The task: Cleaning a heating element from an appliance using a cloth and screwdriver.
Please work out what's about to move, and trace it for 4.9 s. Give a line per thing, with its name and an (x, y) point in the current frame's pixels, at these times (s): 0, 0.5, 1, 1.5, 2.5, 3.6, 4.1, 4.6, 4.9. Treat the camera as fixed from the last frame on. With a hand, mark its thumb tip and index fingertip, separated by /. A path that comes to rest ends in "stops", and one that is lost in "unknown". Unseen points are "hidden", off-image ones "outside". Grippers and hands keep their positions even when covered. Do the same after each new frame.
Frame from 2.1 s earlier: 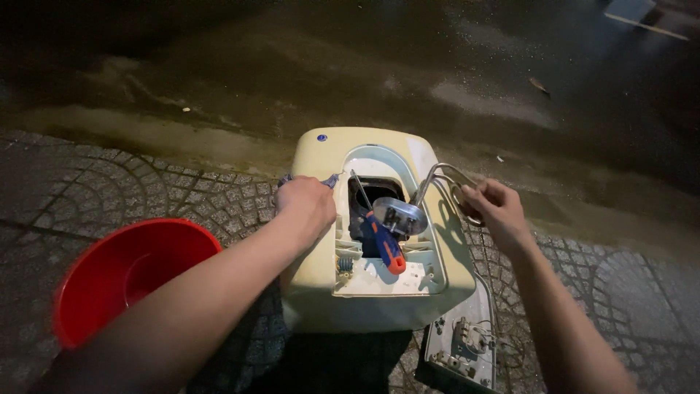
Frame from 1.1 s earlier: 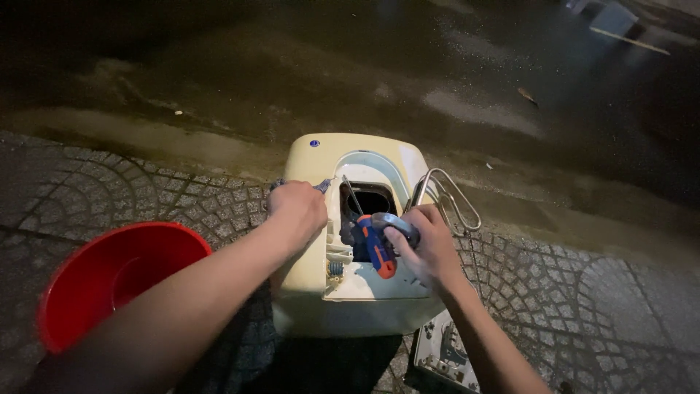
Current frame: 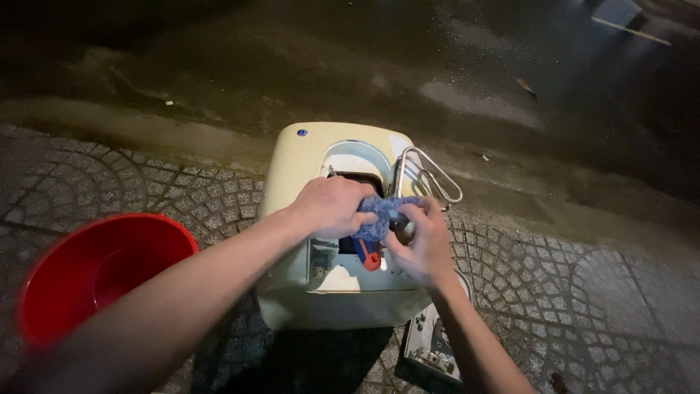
metal heating element with oval flange: (402, 186) (394, 168) (381, 176) (384, 176) (374, 176) (348, 190) (361, 187) (372, 184) (378, 192)
blue patterned cloth: (377, 217) (364, 195) (364, 226) (341, 174) (347, 148) (355, 213) (335, 155) (349, 191) (390, 182)
left hand: (379, 218)/(364, 205) (368, 187)/(369, 189) (364, 236)/(361, 214) (331, 157)/(334, 158) (355, 171)/(353, 165) (358, 219)/(358, 209) (330, 161)/(337, 162) (343, 179)/(351, 174) (390, 176)/(400, 173)
right hand: (388, 232)/(398, 218) (390, 213)/(404, 199) (395, 218)/(396, 209) (394, 224)/(396, 213) (379, 229)/(383, 225) (355, 254)/(363, 237) (386, 227)/(384, 231) (395, 224)/(395, 229) (395, 224)/(393, 228)

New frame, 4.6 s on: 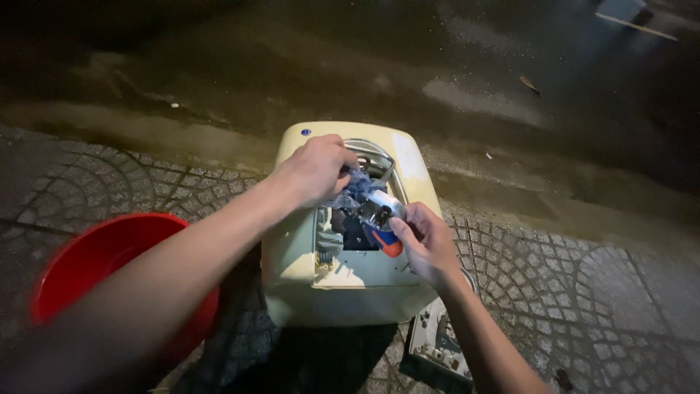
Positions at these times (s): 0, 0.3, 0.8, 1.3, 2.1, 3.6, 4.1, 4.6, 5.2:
metal heating element with oval flange: (374, 181) (381, 188) (378, 188) (375, 186) (379, 192) (371, 161) (363, 159) (352, 161) (351, 167)
blue patterned cloth: (352, 188) (392, 178) (373, 171) (363, 170) (381, 189) hidden hidden hidden (373, 227)
left hand: (346, 176)/(354, 171) (392, 172)/(402, 169) (370, 166)/(382, 159) (354, 169)/(367, 161) (375, 199)/(389, 193) (400, 192)/(397, 183) (392, 186)/(385, 190) (374, 194)/(368, 203) (370, 228)/(367, 213)

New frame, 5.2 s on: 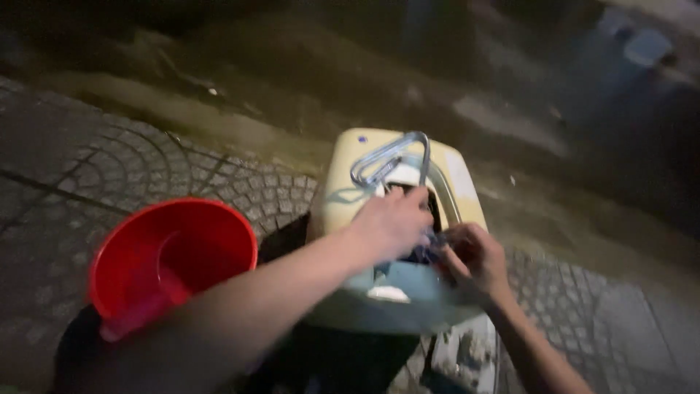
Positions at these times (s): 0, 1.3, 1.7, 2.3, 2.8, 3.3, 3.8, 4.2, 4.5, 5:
metal heating element with oval flange: (410, 178) (457, 190) (434, 180) (450, 197) (451, 195) (444, 190) (441, 155) (463, 152) (476, 156) (475, 145)
blue patterned cloth: (429, 241) (399, 201) (389, 213) (387, 213) (388, 215) (380, 212) (376, 195) (450, 145) (440, 140) (462, 128)
left hand: (427, 241)/(423, 226) (395, 178)/(392, 188) (402, 216)/(386, 205) (398, 212)/(383, 203) (399, 210)/(381, 200) (388, 215)/(370, 201) (383, 157)/(379, 169) (450, 105)/(459, 110) (456, 132)/(449, 128) (461, 135)/(457, 129)
right hand: (436, 248)/(445, 235) (468, 224)/(464, 226) (456, 228)/(460, 224) (457, 244)/(455, 244) (462, 242)/(457, 236) (451, 242)/(455, 234) (499, 152)/(485, 161) (492, 160)/(479, 170) (451, 171)/(459, 183) (432, 193)/(456, 201)

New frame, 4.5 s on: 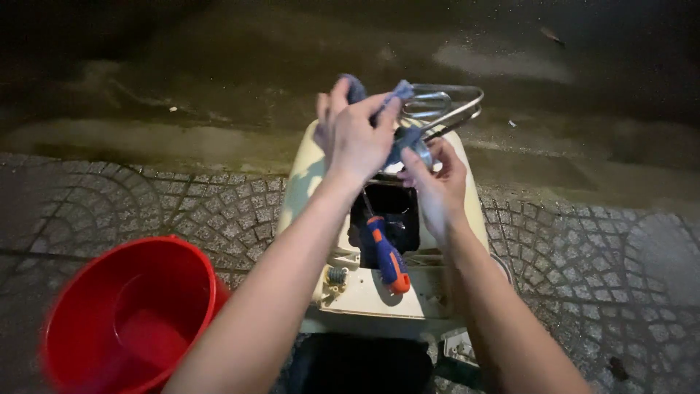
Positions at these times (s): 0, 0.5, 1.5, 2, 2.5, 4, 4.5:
metal heating element with oval flange: (432, 123) (423, 112) (364, 149) (379, 190) (422, 155) (407, 138) (406, 144)
blue patterned cloth: (383, 115) (396, 96) (354, 142) (346, 145) (337, 148) (357, 132) (391, 101)
left hand: (396, 102)/(392, 96) (397, 106)/(393, 98) (368, 139)/(358, 128) unknown
right hand: (406, 148)/(421, 159) (387, 180)/(416, 184) (410, 168)/(430, 143) (363, 218)/(381, 179) (402, 183)/(422, 148) (401, 194)/(423, 167) (402, 197)/(428, 167)

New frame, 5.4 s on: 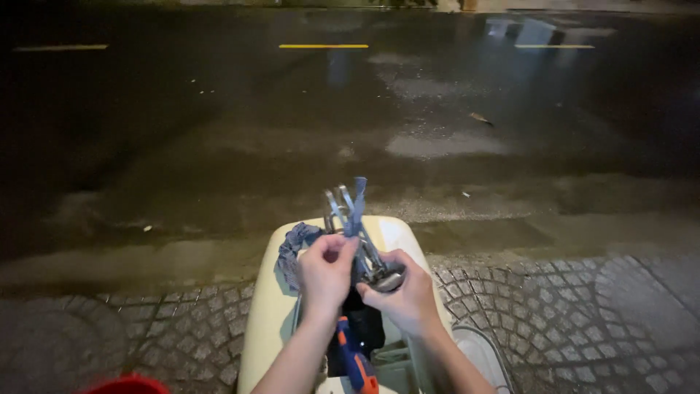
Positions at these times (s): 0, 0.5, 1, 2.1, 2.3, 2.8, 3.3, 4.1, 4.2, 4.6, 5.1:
metal heating element with oval flange: (361, 241) (351, 242) (350, 241) (348, 246) (344, 250) (350, 249) (350, 246) (342, 253) (335, 255) (345, 249) (315, 240)
blue patterned cloth: (306, 243) (321, 242) (342, 252) (340, 264) (336, 262) (344, 248) (342, 245) (334, 266) (298, 264) (352, 288) (320, 279)
left hand: (349, 235)/(346, 241) (338, 246)/(335, 241) (352, 257)/(344, 245) (340, 261)/(340, 254) (307, 264)/(309, 252) (329, 258)/(329, 253) (335, 262)/(320, 255) (309, 254)/(306, 247) (307, 253)/(297, 247) (345, 266)/(333, 258) (322, 251)/(323, 242)
right hand: (358, 287)/(373, 262) (353, 295)/(370, 263) (351, 295)/(373, 268) (354, 304)/(374, 264) (353, 307)/(370, 263) (352, 304)/(370, 266) (349, 312)/(368, 269) (347, 319)/(362, 277) (346, 323)/(360, 274) (363, 311)/(371, 263) (365, 285)/(347, 266)

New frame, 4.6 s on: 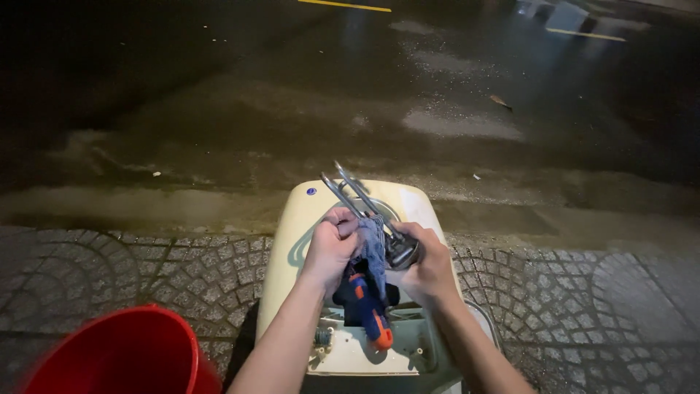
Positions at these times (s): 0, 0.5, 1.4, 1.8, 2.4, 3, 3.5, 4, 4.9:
metal heating element with oval flange: (369, 211) (343, 198) (348, 204) (350, 206) (359, 203) (362, 210) (364, 212) (376, 212) (370, 215)
blue patterned cloth: (372, 250) (344, 236) (346, 237) (354, 240) (355, 235) (322, 224) (354, 242) (372, 240) (380, 248)
left hand: (367, 227)/(356, 219) (349, 210)/(350, 202) (343, 214)/(345, 205) (356, 218)/(357, 206) (355, 214)/(356, 200) (312, 214)/(317, 209) (351, 223)/(337, 220) (368, 231)/(349, 223) (377, 243)/(362, 238)
right hand: (381, 272)/(394, 227) (388, 247)/(375, 226) (390, 263)/(384, 217) (385, 256)/(385, 222) (376, 273)/(392, 224) (381, 269)/(407, 227) stops

